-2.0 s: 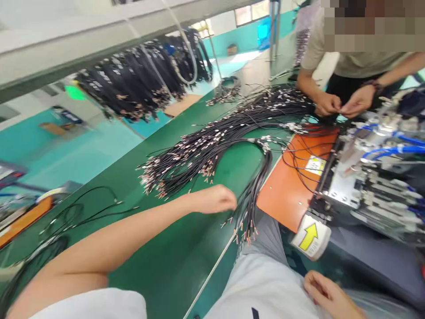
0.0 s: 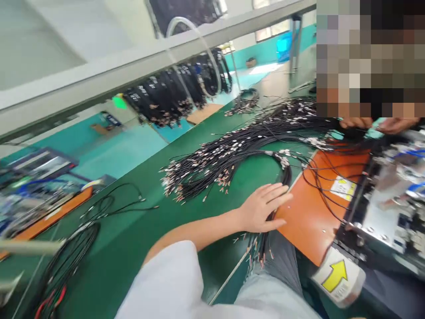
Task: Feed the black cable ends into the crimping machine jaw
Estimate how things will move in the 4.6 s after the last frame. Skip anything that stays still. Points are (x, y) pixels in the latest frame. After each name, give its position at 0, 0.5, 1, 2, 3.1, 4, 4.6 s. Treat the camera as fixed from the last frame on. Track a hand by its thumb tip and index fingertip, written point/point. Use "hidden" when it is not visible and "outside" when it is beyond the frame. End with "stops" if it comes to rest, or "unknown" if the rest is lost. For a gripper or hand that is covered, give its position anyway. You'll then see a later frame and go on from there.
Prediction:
black cable with stripped end: hidden hidden hidden (324, 200) (334, 199) (330, 197) (335, 201)
left hand: (284, 228)/(291, 208) (278, 234)/(272, 207) (286, 198)/(286, 195) (354, 257)/(362, 256) (372, 250)/(374, 251) (370, 247)/(373, 248) (382, 251)/(389, 254)

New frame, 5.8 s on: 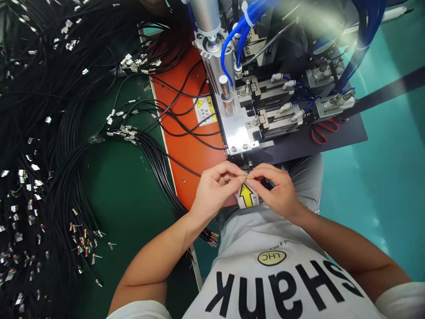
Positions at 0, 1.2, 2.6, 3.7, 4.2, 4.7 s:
left hand: (248, 178)/(244, 178) (247, 177)/(246, 177) (246, 175)/(245, 175) (252, 179)/(247, 181) (253, 187)/(248, 185) (253, 179)/(247, 178)

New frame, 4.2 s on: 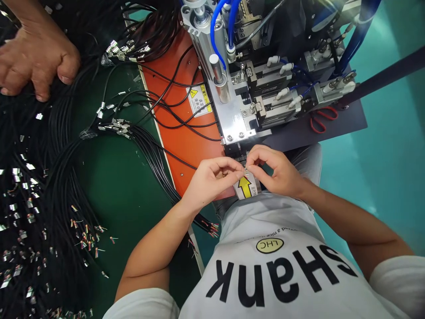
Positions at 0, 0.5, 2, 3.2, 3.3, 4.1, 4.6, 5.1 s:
left hand: (249, 175)/(244, 174) (249, 167)/(243, 167) (232, 161)/(242, 154) (234, 163)/(243, 154) (234, 163)/(242, 154) (233, 162)/(242, 155) (233, 162)/(243, 155) (233, 161)/(238, 158)
right hand: (250, 167)/(251, 172) (250, 168)/(247, 165) (249, 150)/(252, 152) (250, 149)/(253, 152) (250, 150)/(253, 153) (249, 147)/(253, 151) (251, 152)/(253, 155) (250, 150)/(248, 148)

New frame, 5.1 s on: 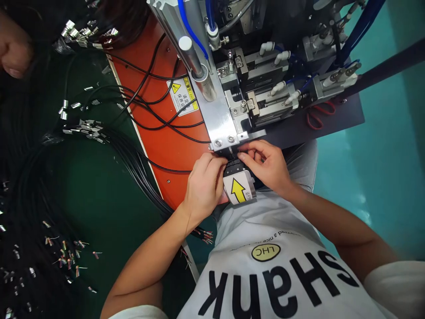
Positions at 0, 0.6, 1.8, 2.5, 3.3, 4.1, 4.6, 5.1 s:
black cable with stripped end: (166, 169) (166, 170) (166, 171) (174, 162) stops
black cable with stripped end: hidden hidden hidden (122, 204) (133, 219) (166, 194) (166, 195) (162, 194)
left hand: (223, 169)/(229, 164) (222, 171)/(230, 161) (211, 190)/(220, 172) (151, 230)/(159, 223) (210, 235)/(218, 216) (242, 202)/(244, 200) (238, 197)/(239, 194) (235, 191)/(236, 191)
right hand: (243, 154)/(241, 152) (244, 153)/(243, 155) (254, 156)/(249, 163) (278, 175)/(274, 170) (246, 222)/(243, 201) (260, 184)/(262, 191) (243, 194)/(246, 189) (240, 193)/(242, 194)

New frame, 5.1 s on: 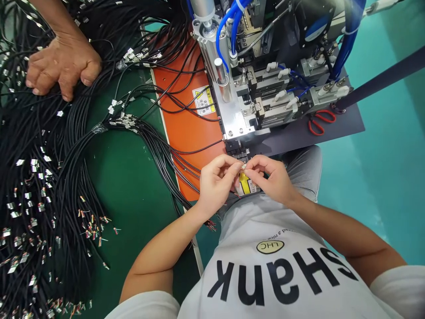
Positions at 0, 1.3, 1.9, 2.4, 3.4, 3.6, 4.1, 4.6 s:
black cable with stripped end: (187, 164) (185, 164) (187, 162) (186, 151) stops
left hand: (242, 166)/(242, 169) (244, 165)/(240, 167) (241, 166)/(243, 163) (233, 157)/(242, 151) stops
right hand: (245, 172)/(247, 173) (249, 165)/(242, 163) (251, 159)/(251, 164) (249, 145)/(251, 150) (248, 144)/(252, 149) (248, 145)/(252, 149) (251, 147)/(252, 148) (248, 145)/(249, 146)

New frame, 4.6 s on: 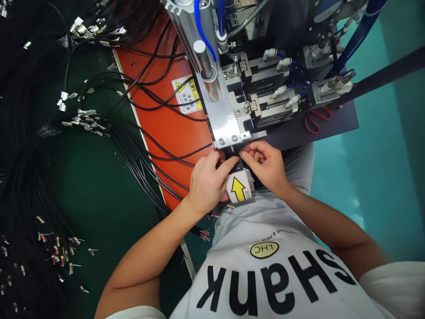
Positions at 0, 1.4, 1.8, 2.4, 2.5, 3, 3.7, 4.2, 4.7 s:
black cable with stripped end: (169, 153) (177, 153) (180, 153) (181, 134) stops
black cable with stripped end: hidden hidden hidden (159, 191) (163, 185) (172, 180) (167, 182) (163, 180) (163, 180)
left hand: (230, 168)/(237, 158) (210, 187)/(222, 169) (213, 187)/(221, 166) (217, 213)/(219, 210) (227, 206)/(231, 201) (242, 196)/(246, 189) (242, 189)/(241, 188) (242, 183)/(238, 179) (239, 180)/(236, 176)
right hand: (243, 154)/(244, 153) (249, 151)/(249, 156) (264, 161)/(261, 163) (268, 171)/(265, 170) (265, 177)/(262, 176) (255, 189)/(253, 187) (248, 182)/(251, 185) (241, 182)/(243, 187) (239, 183)/(241, 189)

